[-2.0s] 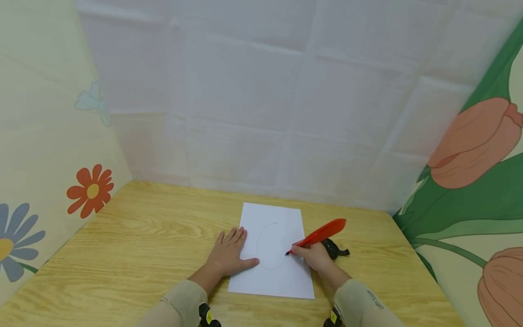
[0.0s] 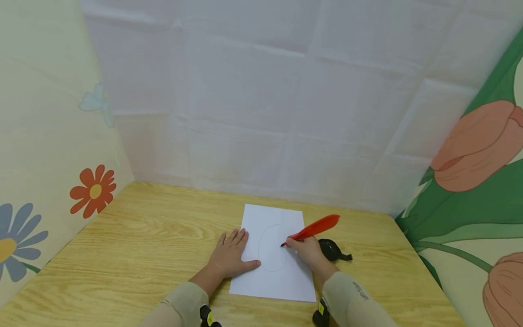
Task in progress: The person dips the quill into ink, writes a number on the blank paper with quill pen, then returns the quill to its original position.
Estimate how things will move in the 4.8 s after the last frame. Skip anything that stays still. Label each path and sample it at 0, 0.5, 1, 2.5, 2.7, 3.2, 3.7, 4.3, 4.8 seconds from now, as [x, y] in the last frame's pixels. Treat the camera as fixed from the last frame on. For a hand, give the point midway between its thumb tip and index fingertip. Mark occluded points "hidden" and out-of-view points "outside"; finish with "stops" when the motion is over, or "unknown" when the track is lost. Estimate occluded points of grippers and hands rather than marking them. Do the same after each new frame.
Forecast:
red feather quill pen: [313, 229] [310, 228] [307, 227] [297, 224] [296, 224] [294, 224] stops
right hand: [279, 239] [276, 239] [273, 238] [265, 236] [263, 236] [261, 236] stops

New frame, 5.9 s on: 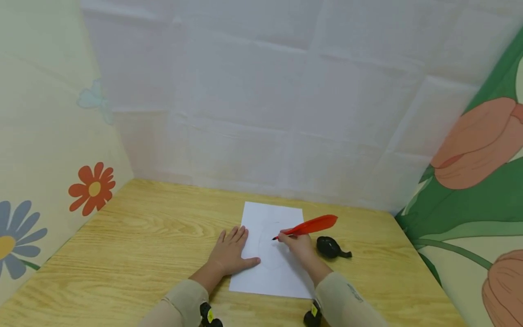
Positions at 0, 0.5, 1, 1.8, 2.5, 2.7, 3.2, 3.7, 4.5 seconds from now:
red feather quill pen: [307, 227] [323, 232] [340, 239] [365, 252] [354, 263] [348, 266] [346, 269] [355, 272] [348, 280]
right hand: [271, 234] [285, 235] [299, 238] [321, 241] [322, 241] [323, 241] [336, 242] [344, 240] [342, 251]

